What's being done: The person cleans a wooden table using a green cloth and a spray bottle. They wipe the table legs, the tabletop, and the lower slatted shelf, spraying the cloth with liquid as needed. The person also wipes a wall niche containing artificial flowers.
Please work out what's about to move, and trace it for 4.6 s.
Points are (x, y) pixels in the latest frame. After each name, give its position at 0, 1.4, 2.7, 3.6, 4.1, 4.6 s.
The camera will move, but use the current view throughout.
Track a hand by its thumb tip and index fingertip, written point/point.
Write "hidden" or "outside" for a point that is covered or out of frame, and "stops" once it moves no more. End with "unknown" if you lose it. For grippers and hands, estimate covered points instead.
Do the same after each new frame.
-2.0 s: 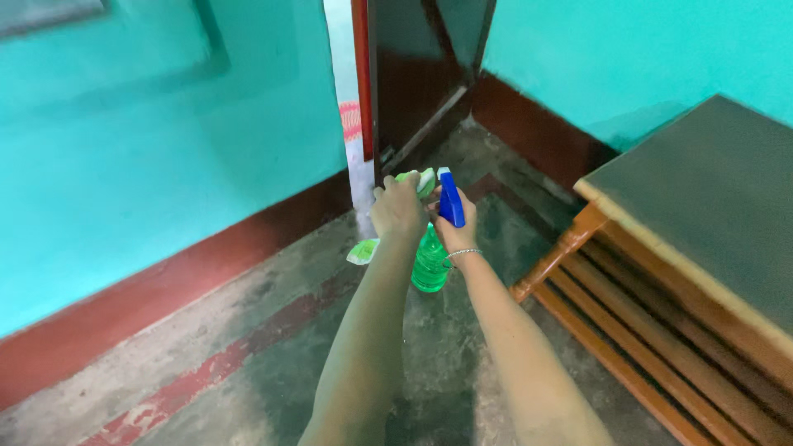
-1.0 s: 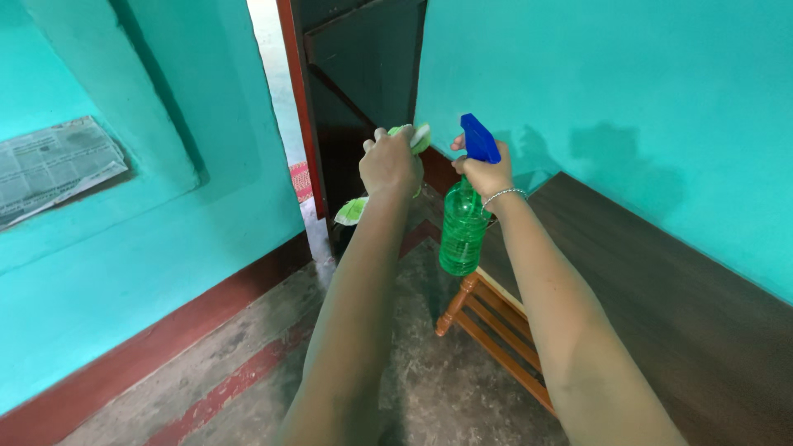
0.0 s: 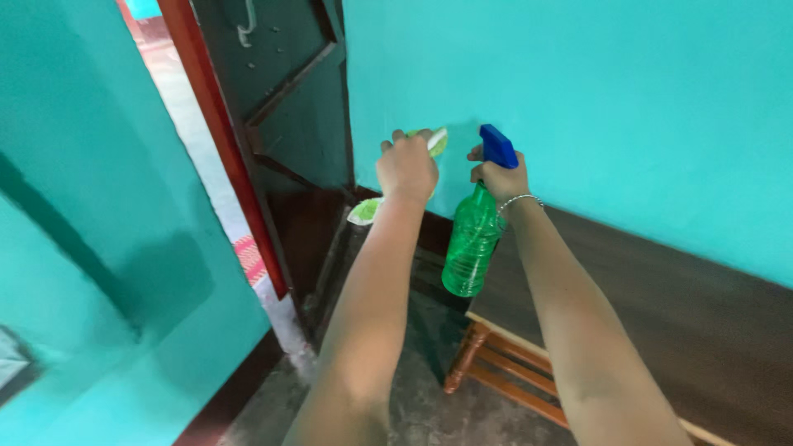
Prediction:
green and white cloth: (428, 144) (508, 97) (603, 109) (571, 99) (617, 117) (624, 149)
green spray bottle with blue nozzle: (476, 228) (541, 178) (608, 160) (597, 156) (619, 171) (620, 192)
left hand: (423, 162)/(428, 137) (499, 106)/(510, 93) (593, 119)/(610, 104) (564, 109)/(581, 92) (608, 126)/(625, 109) (610, 159)/(633, 146)
right hand: (474, 175)/(474, 147) (548, 129)/(555, 102) (623, 127)/(633, 107) (618, 127)/(630, 108) (637, 145)/(645, 132) (642, 174)/(655, 165)

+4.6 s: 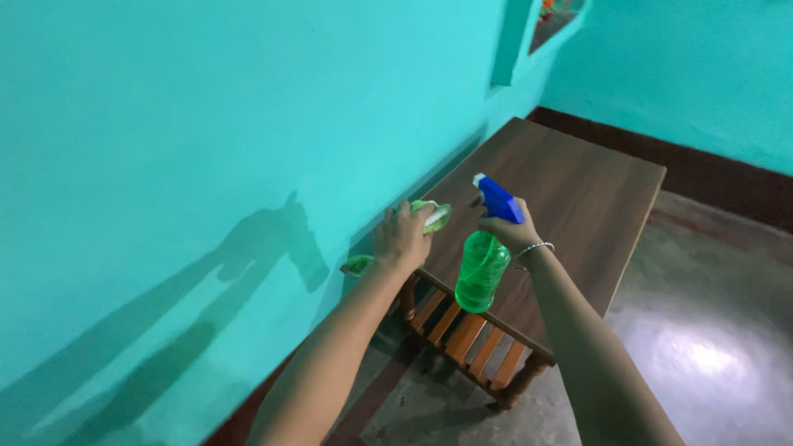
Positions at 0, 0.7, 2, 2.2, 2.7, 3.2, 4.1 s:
green and white cloth: (429, 217) (477, 252) (497, 306) (501, 319) (502, 333) (506, 337) (432, 305)
green spray bottle with blue nozzle: (483, 259) (527, 311) (520, 373) (522, 389) (550, 410) (546, 420) (467, 369)
left hand: (428, 236)/(434, 207) (474, 267)/(479, 240) (493, 320)/(500, 299) (495, 330)/(505, 313) (497, 345)/(505, 327) (501, 346)/(509, 330) (428, 316)/(433, 298)
right hand: (476, 227)/(472, 209) (526, 275)/(526, 261) (531, 343)/(535, 334) (536, 355)/(540, 347) (573, 381)/(581, 371) (568, 379)/(569, 374) (474, 328)/(472, 323)

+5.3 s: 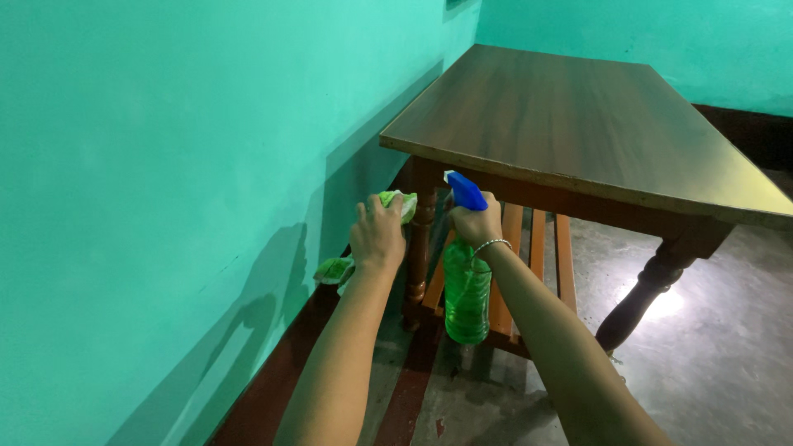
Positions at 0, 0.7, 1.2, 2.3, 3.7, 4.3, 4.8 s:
green and white cloth: (399, 206) (457, 216) (506, 216) (618, 242) (582, 288) (547, 298) (511, 307)
green spray bottle with blue nozzle: (467, 275) (526, 293) (579, 302) (700, 356) (668, 408) (638, 407) (605, 403)
left hand: (390, 227)/(397, 195) (446, 234)/(455, 205) (495, 231)/(504, 204) (609, 261)/(619, 232) (575, 295)/(580, 279) (539, 309)/(544, 293) (507, 320)/(509, 302)
right hand: (455, 214)/(450, 209) (523, 229)/(518, 224) (581, 243)/(579, 233) (713, 292)/(708, 281) (655, 348)/(651, 338) (618, 348)/(611, 340) (583, 347)/(575, 341)

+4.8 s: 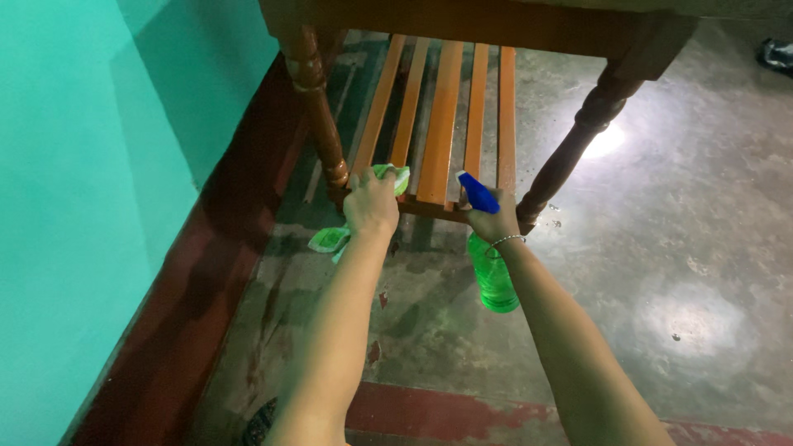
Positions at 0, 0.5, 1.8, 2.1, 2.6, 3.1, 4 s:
green and white cloth: (392, 180) (349, 189) (324, 194) (354, 183) (434, 177) (516, 186) (600, 209)
green spray bottle with blue nozzle: (491, 259) (440, 257) (389, 235) (421, 237) (502, 248) (582, 267) (661, 278)
left hand: (388, 195)/(390, 175) (342, 204)/(344, 185) (320, 207)/(321, 190) (348, 199)/(349, 183) (428, 192)/(434, 170) (505, 196)/(513, 182) (590, 220)/(604, 203)
right hand: (472, 209)/(464, 204) (418, 211)/(414, 205) (374, 190)/(371, 180) (408, 188)/(406, 180) (489, 202)/(485, 190) (570, 227)/(567, 211) (654, 252)/(671, 240)

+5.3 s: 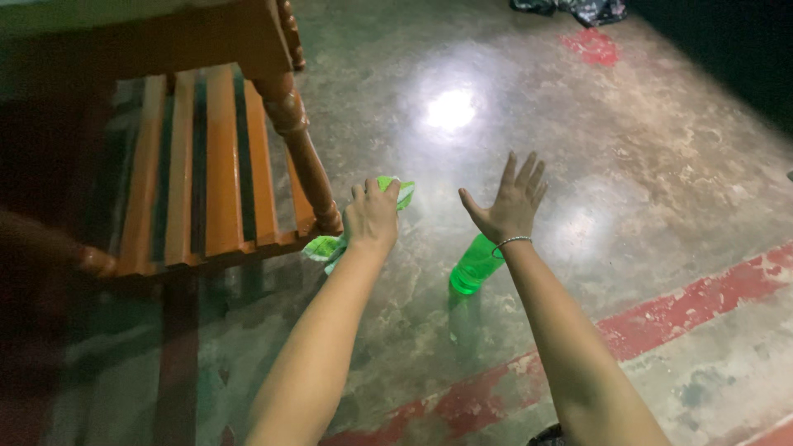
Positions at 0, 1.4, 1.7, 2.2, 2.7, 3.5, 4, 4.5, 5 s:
green and white cloth: (395, 193) outside outside outside outside (21, 7) outside outside outside
left hand: (389, 209)/(397, 182) (221, 28)/outside (221, 20)/(255, 5) (165, 23)/(202, 9) (132, 16)/(179, 5) outside/(66, 10) outside/(9, 4) outside outside
right hand: (462, 195)/(517, 152) (267, 38)/outside (248, 38)/outside (221, 44)/outside (218, 68)/outside (127, 34)/outside (26, 60)/outside outside outside

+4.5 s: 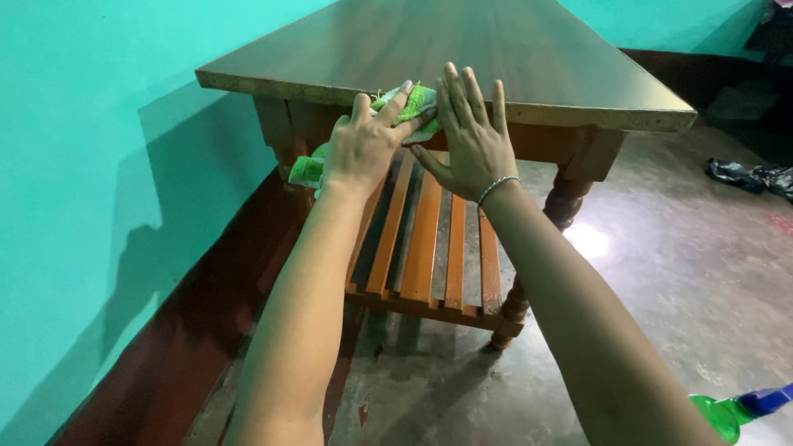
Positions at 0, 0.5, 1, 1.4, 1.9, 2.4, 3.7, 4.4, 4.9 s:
green and white cloth: (405, 113) (382, 106) (346, 98) (317, 98) (269, 105) (266, 129) (353, 136) (379, 135) (402, 136)
left hand: (384, 126)/(420, 120) (357, 116)/(402, 109) (319, 110)/(366, 101) (291, 115)/(337, 100) (251, 135)/(288, 99) (271, 149)/(249, 107) (389, 151)/(348, 117) (395, 112)/(402, 119) (373, 117)/(385, 136)
right hand: (412, 152)/(444, 78) (417, 146)/(451, 79) (426, 131)/(457, 75) (427, 131)/(455, 76) (429, 133)/(455, 79) (428, 137)/(454, 85) (398, 211)/(413, 134) (409, 182)/(403, 139) (423, 179)/(394, 149)

